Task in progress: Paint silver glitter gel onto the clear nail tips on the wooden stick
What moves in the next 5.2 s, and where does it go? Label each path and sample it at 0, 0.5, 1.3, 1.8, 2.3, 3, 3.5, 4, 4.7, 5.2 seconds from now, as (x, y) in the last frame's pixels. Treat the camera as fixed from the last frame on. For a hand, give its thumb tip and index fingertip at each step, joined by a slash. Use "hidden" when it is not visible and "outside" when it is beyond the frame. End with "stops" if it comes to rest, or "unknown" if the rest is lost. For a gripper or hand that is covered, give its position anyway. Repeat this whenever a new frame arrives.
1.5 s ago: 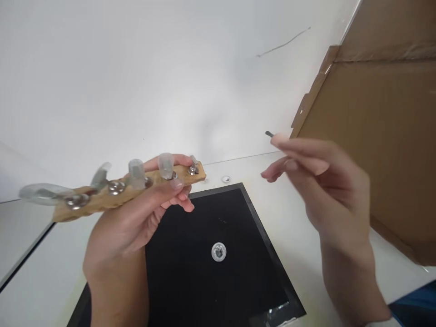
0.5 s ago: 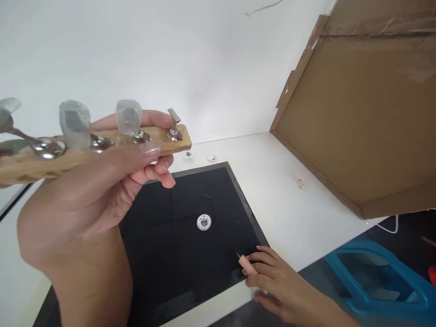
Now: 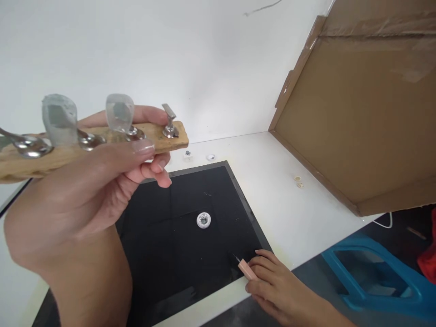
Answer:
pink-handled gel polish brush: (247, 271) (309, 172) hidden hidden hidden hidden hidden hidden (240, 11) (193, 194)
clear nail tip: (272, 245) (278, 215) hidden hidden hidden hidden hidden hidden hidden hidden
left hand: (158, 141)/(164, 119) (178, 149)/(189, 131) unknown
right hand: (258, 289)/(249, 294) (274, 226)/(290, 218) unknown

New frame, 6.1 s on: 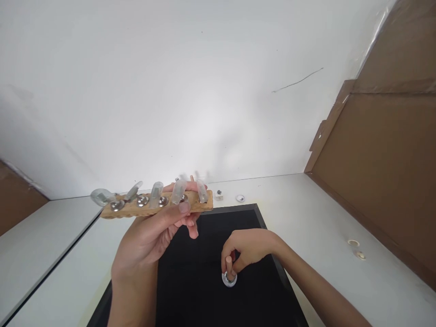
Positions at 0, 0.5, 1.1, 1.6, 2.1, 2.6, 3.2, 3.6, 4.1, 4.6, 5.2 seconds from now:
wooden nail tip holder stick: (158, 204) (161, 207) (197, 222) (203, 226) (204, 227) (205, 229) (206, 231) (208, 233) (208, 230) (207, 227) (201, 208)
pink-handled gel polish brush: (230, 266) (249, 203) (275, 192) (284, 207) (277, 215) (273, 206) (271, 220) (271, 200) (266, 222) (272, 189) (271, 196)
clear nail tip: (202, 192) (209, 198) (241, 224) (247, 234) (248, 234) (249, 238) (250, 243) (252, 247) (251, 240) (250, 236) (236, 211)
left hand: (195, 202)/(201, 190) (199, 206)/(209, 195) (230, 229)/(238, 224) (237, 237)/(244, 232) (237, 238)/(245, 234) (237, 238)/(245, 234) (239, 247)/(247, 241) (239, 252)/(246, 241) (240, 247)/(244, 243) (238, 239)/(243, 233) (226, 215)/(217, 213)
right hand: (235, 271)/(225, 277) (248, 197)/(249, 212) (284, 173)/(271, 196) (291, 188)/(278, 203) (280, 201)/(271, 214) (276, 192)/(267, 205) (272, 206)/(271, 224) (271, 184)/(269, 203) (262, 210)/(265, 228) (274, 171)/(269, 188) (268, 175)/(266, 193)

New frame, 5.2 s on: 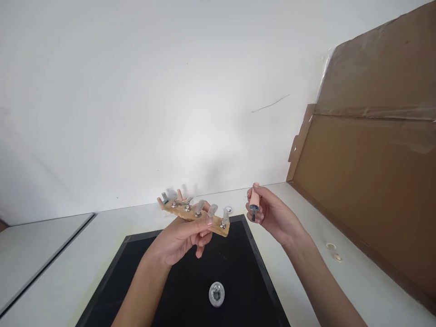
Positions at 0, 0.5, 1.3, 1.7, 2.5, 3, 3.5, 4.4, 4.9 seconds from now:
wooden nail tip holder stick: (196, 216) (193, 222) (198, 230) (198, 230) (198, 230) (200, 234) (205, 246) (205, 243) (204, 242)
pink-handled gel polish brush: (255, 201) (256, 206) (250, 207) (249, 205) (249, 201) (251, 202) (259, 210) (247, 202) (242, 208)
clear nail tip: (226, 216) (221, 215) (228, 225) (227, 224) (228, 226) (230, 229) (241, 246) stops
left hand: (217, 220)/(210, 220) (210, 220)/(203, 233) (214, 228)/(206, 243) (215, 228)/(206, 241) (213, 229)/(207, 240) (215, 232)/(207, 241) (224, 247)/(216, 247) (225, 245)/(219, 241) (226, 251)/(220, 241)
right hand: (251, 183)/(250, 199) (251, 186)/(254, 206) (244, 187)/(244, 207) (246, 186)/(246, 206) (254, 188)/(244, 198) (253, 194)/(244, 203) (265, 203)/(252, 207) (248, 190)/(245, 209) (240, 196)/(241, 214)

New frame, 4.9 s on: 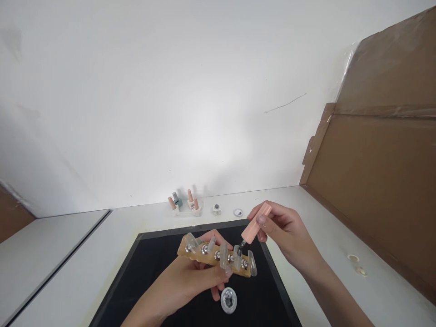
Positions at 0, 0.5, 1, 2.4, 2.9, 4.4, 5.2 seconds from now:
pink-handled gel polish brush: (255, 225) (253, 237) (255, 227) (250, 229) (248, 233) (271, 241) (266, 216)
left hand: (238, 270)/(231, 257) (240, 271)/(232, 262) (236, 268)/(231, 262) (228, 270)/(229, 264) (228, 272)/(229, 264) (234, 260)/(228, 253) (234, 261)/(226, 253)
right hand: (253, 214)/(253, 231) (251, 223)/(252, 239) (250, 213)/(256, 234) (241, 218)/(253, 241) (240, 221)/(251, 244) (270, 233)/(262, 240) (269, 204)/(264, 224)

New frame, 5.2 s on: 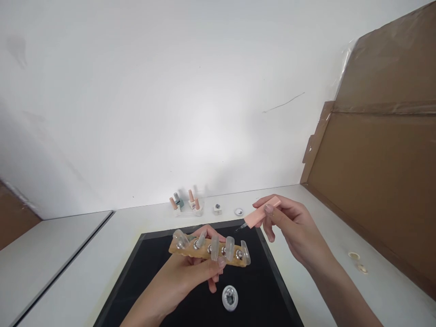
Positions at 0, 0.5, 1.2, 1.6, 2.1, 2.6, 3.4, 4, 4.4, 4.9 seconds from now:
pink-handled gel polish brush: (260, 214) (265, 213) (263, 211) (261, 232) (265, 243) (258, 234) (255, 225) (256, 224) (259, 228) (259, 227)
right hand: (263, 203)/(259, 223) (274, 202)/(261, 212) (275, 204)/(260, 216) (260, 223)/(257, 236) (260, 242)/(258, 244) (255, 229)/(252, 237) (255, 217)/(250, 233) (256, 214)/(253, 234) (259, 216)/(256, 232) (255, 222)/(254, 235)

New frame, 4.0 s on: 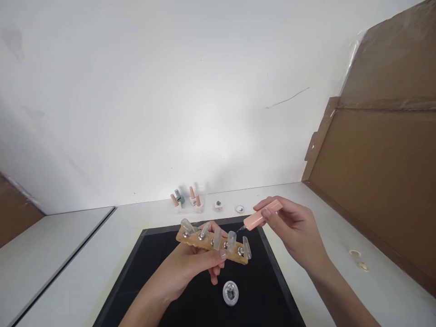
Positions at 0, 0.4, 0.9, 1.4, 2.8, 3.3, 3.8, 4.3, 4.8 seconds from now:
right hand: (260, 207)/(257, 227) (263, 209)/(260, 225) (258, 215)/(258, 228) (259, 221)/(256, 226) (259, 218)/(255, 227) (263, 216)/(255, 230) (264, 214)/(258, 234) stops

